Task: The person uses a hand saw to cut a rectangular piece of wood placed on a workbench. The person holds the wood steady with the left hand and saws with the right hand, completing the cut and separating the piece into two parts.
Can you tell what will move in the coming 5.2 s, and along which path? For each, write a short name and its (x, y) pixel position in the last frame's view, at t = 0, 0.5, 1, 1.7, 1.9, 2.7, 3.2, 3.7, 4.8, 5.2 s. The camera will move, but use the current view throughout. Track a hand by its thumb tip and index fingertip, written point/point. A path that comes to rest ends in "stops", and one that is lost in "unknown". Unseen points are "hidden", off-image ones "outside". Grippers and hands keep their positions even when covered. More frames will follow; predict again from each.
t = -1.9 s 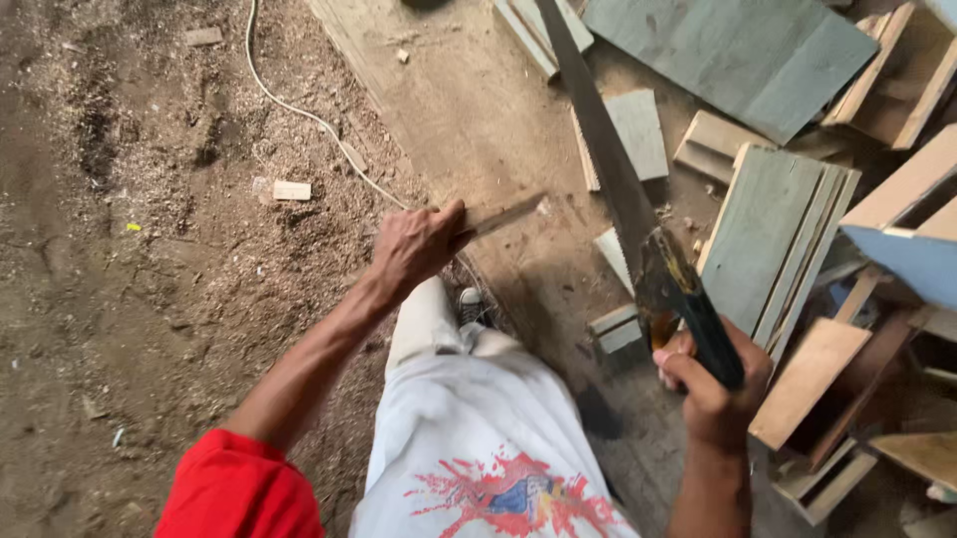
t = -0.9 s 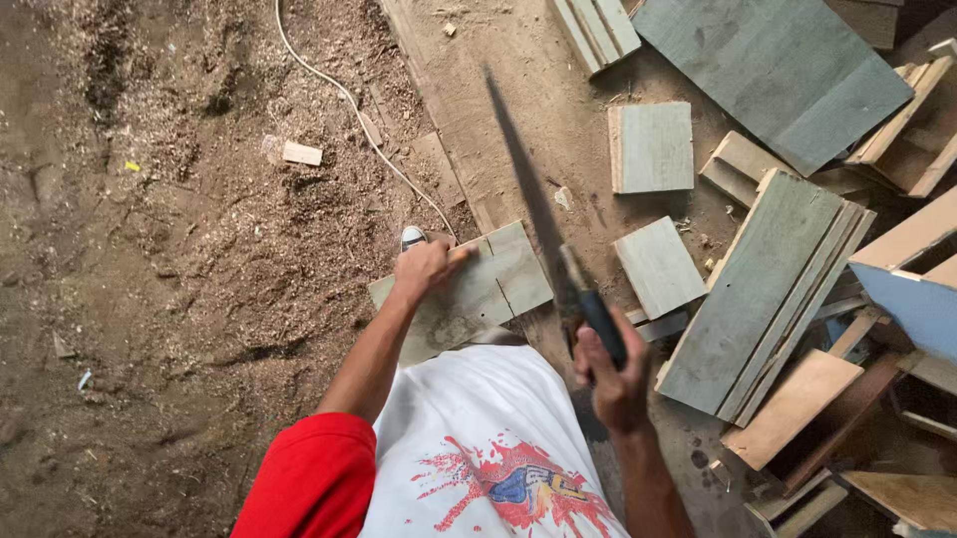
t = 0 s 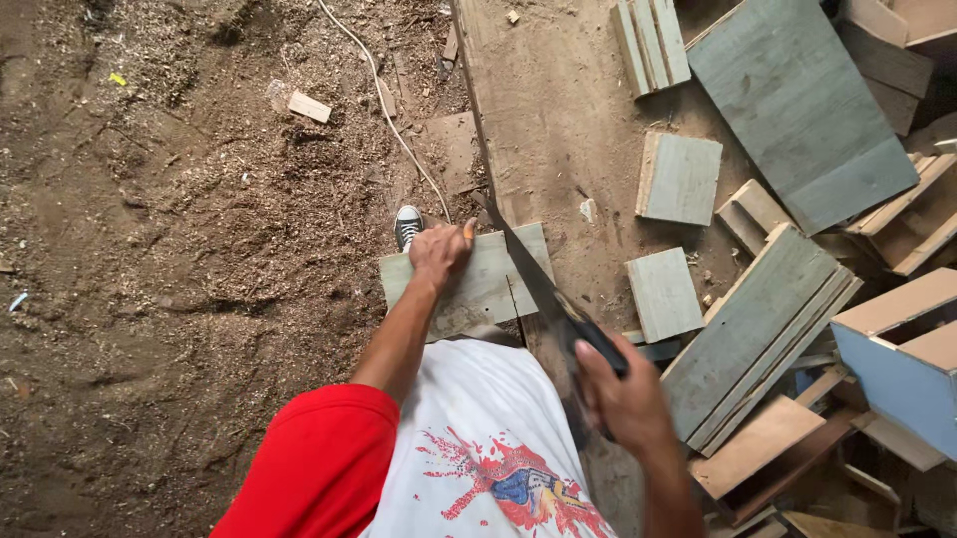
hand saw with black handle: (544, 294) (524, 252) (519, 232) (572, 262) (608, 290) (519, 230) (573, 261) (538, 251) (518, 234) (543, 256)
right hand: (582, 347)/(584, 360) (536, 277)/(551, 266) (537, 230)/(559, 220) (605, 251)/(628, 239) (668, 289)/(688, 276) (540, 221)/(560, 214) (615, 242)/(641, 234) (567, 250)/(604, 225) (538, 226)/(568, 212) (575, 234)/(606, 223)

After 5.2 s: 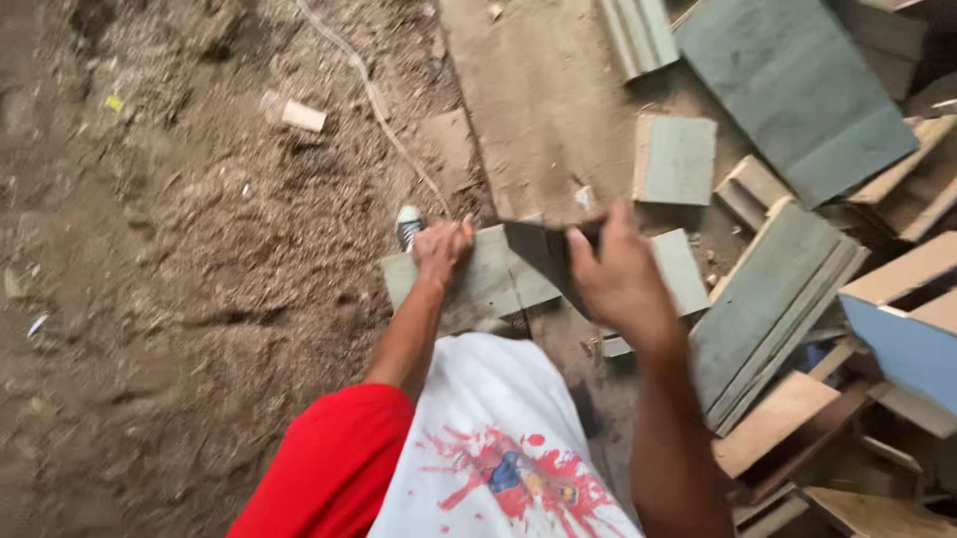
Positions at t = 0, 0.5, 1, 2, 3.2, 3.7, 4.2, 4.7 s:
hand saw with black handle: (543, 251) (543, 254) (540, 253) (531, 255) (548, 252) (559, 267) (579, 253) (527, 229)
gray-green rectangular board with saw slits: (471, 279) (475, 277) (480, 277) (479, 278) (465, 274) (465, 276) (479, 252) (480, 262)
right hand: (574, 228)/(604, 215) (566, 215)/(605, 194) (559, 231)/(586, 218) (547, 232)/(582, 210) (592, 260)/(614, 242) (592, 261)/(609, 237) (590, 277)/(595, 240) (541, 243)/(577, 211)

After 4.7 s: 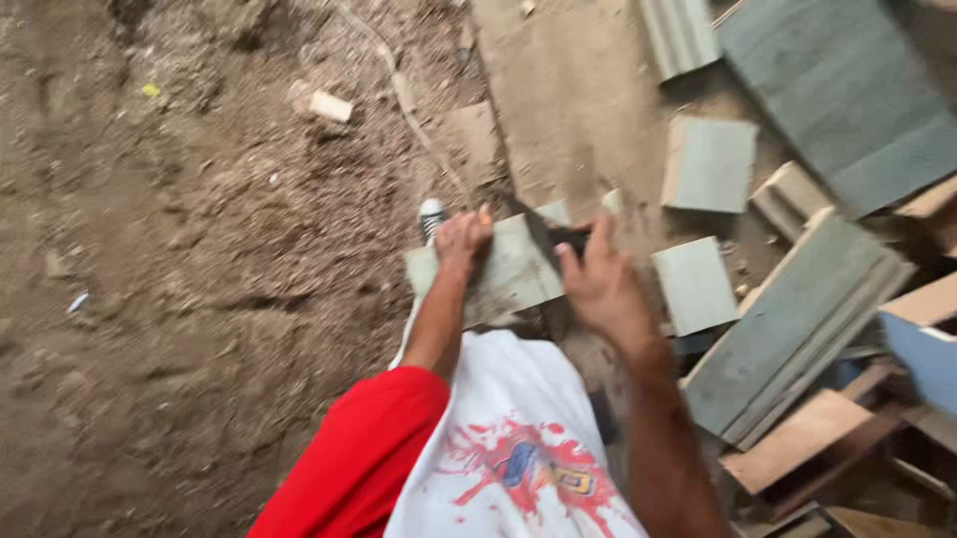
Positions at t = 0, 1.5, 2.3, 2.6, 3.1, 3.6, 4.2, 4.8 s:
hand saw with black handle: (543, 236) (622, 195) (668, 177) stops
gray-green rectangular board with saw slits: (492, 269) (504, 253) (727, 351) (706, 408) (627, 324) (613, 354) (613, 348) (605, 340)
left hand: (480, 214)/(470, 233) (472, 185)/(457, 231) (555, 325)/(586, 278) (542, 398)/(580, 325) (569, 258)/(580, 266) (577, 212)/(595, 219) (575, 222)/(589, 211) (550, 219)/(572, 214)
right hand: (556, 250)/(592, 221) (620, 279)/(637, 268) (750, 400)/(870, 376) (727, 444)/(840, 408) (685, 311)/(748, 254) (677, 327)/(686, 269) (635, 338)/(654, 295) (666, 323)/(678, 282)

